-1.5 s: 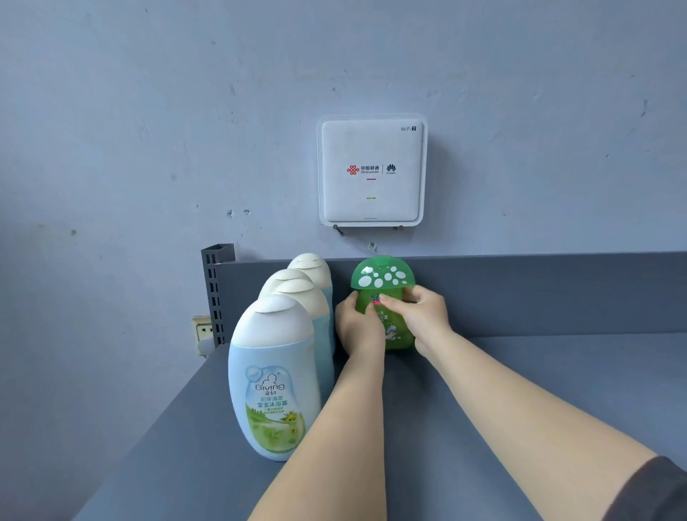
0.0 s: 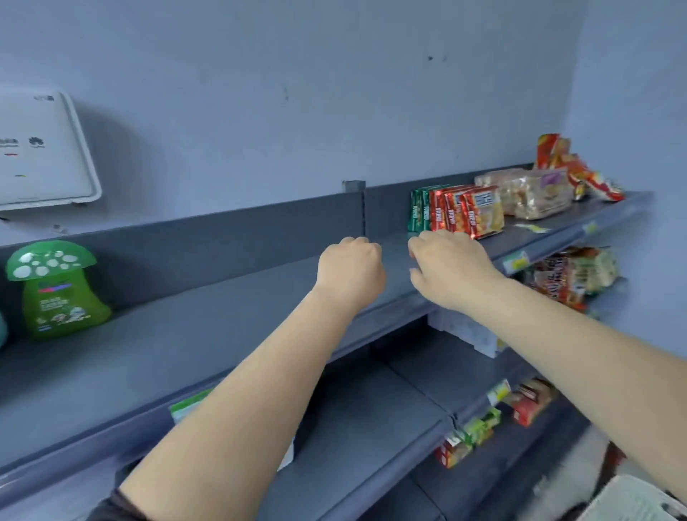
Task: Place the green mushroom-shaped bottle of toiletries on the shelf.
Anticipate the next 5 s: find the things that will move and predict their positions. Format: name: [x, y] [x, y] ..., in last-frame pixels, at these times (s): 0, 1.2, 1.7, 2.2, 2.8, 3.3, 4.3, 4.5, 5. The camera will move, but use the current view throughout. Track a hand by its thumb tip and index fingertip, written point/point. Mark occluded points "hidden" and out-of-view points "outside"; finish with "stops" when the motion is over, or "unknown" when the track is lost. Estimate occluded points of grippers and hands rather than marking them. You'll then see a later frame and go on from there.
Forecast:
green mushroom-shaped bottle: hidden outside outside outside outside [663, 343] [205, 264] [140, 280] [87, 286]
left hand: [369, 256]/[368, 263] outside outside outside outside/[682, 428] [644, 330]/[642, 312] [203, 276]/[169, 250] [160, 300]/[108, 248] [72, 290]/[86, 267]
right hand: [407, 257]/[409, 247] outside outside outside outside [680, 338]/outside [196, 218]/[222, 230] [107, 243]/[153, 242] [97, 291]/[96, 282]

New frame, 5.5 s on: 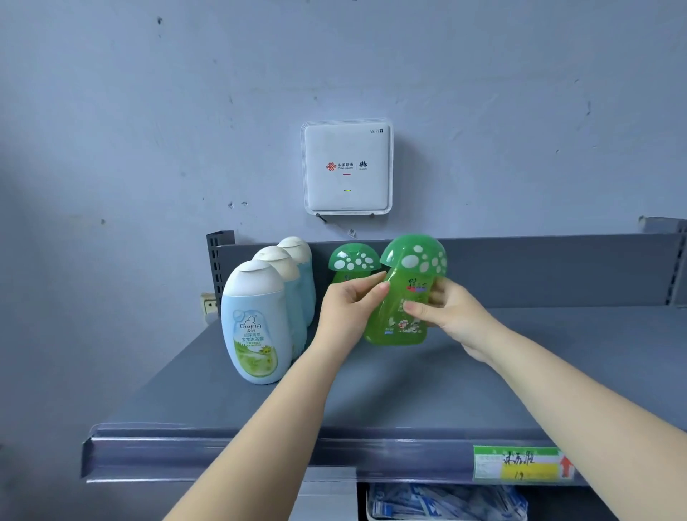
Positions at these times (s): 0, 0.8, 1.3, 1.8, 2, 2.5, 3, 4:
green mushroom-shaped bottle: [406, 290] [354, 288] [350, 291] [347, 289] [339, 278] stops
left hand: [384, 284]/[386, 272] [336, 294]/[328, 283] [332, 298]/[335, 287] [339, 288]/[328, 281] [373, 276]/[375, 276] outside unknown
right hand: [399, 306]/[403, 285] [341, 300]/[365, 289] [344, 303]/[360, 290] [362, 298]/[377, 286] [404, 282]/[414, 281] outside unknown

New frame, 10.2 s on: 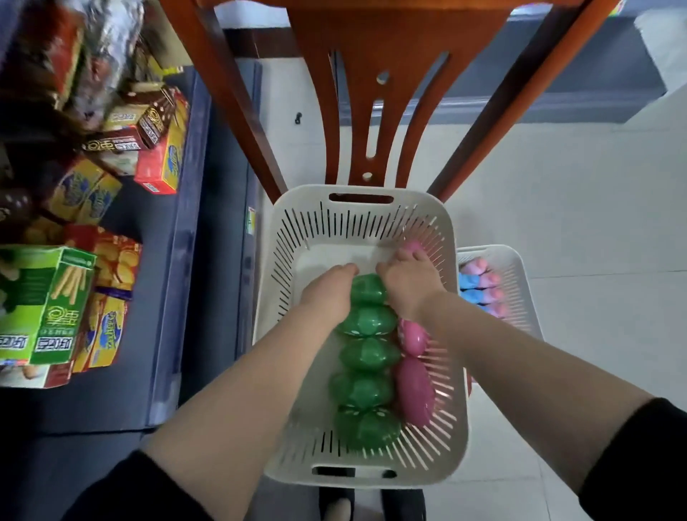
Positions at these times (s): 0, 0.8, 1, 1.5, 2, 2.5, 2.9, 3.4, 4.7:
green mushroom-shaped bottle: [367, 288] [352, 234] [303, 160] hidden hidden hidden hidden hidden hidden
left hand: [343, 296]/[356, 268] [346, 242]/[326, 195] [285, 170]/[221, 66] unknown
right hand: [398, 294]/[384, 277] [370, 232]/[366, 182] [346, 125]/outside unknown

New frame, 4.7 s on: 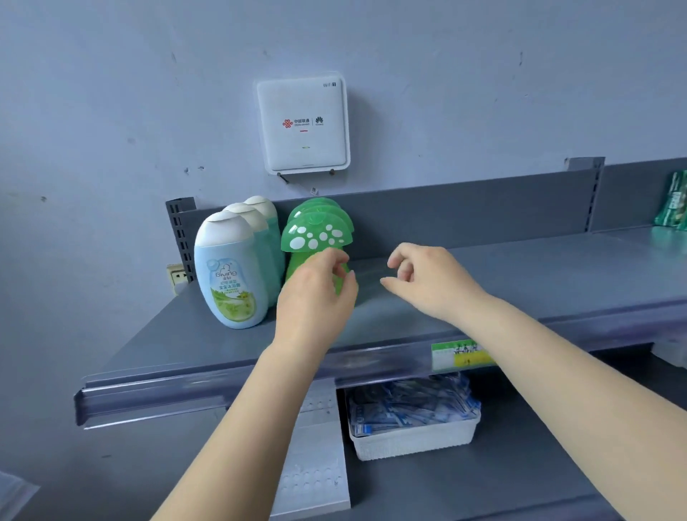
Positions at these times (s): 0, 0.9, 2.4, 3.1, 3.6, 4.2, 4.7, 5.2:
green mushroom-shaped bottle: outside outside outside outside outside [522, 234] [419, 216] [388, 228]
left hand: [347, 267]/[346, 253] outside outside outside outside [506, 203]/[506, 198] [405, 213]/[394, 214] [377, 223]/[366, 223]
right hand: [381, 273]/[389, 262] outside outside outside outside [524, 238]/[539, 187] [421, 218]/[430, 185] [389, 230]/[401, 209]

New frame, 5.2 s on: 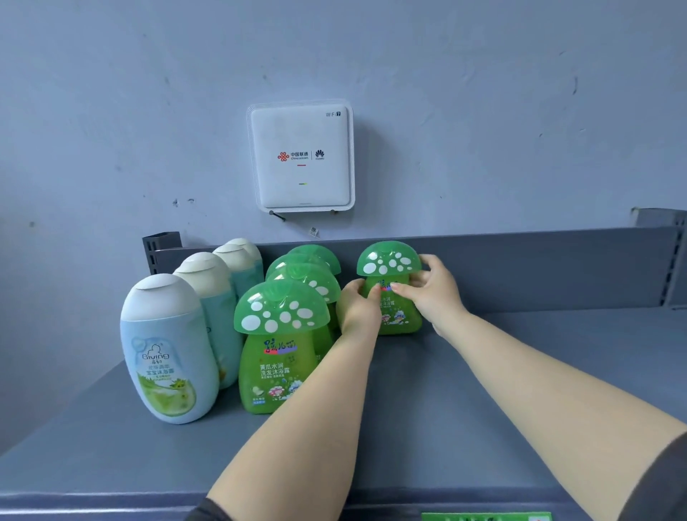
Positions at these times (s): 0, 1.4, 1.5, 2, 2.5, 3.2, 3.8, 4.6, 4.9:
left hand: [375, 281]/[364, 278] [449, 291]/[445, 288] [483, 302]/[479, 299] outside unknown
right hand: [390, 289]/[407, 264] [474, 286]/[476, 274] [527, 297]/[528, 286] outside unknown

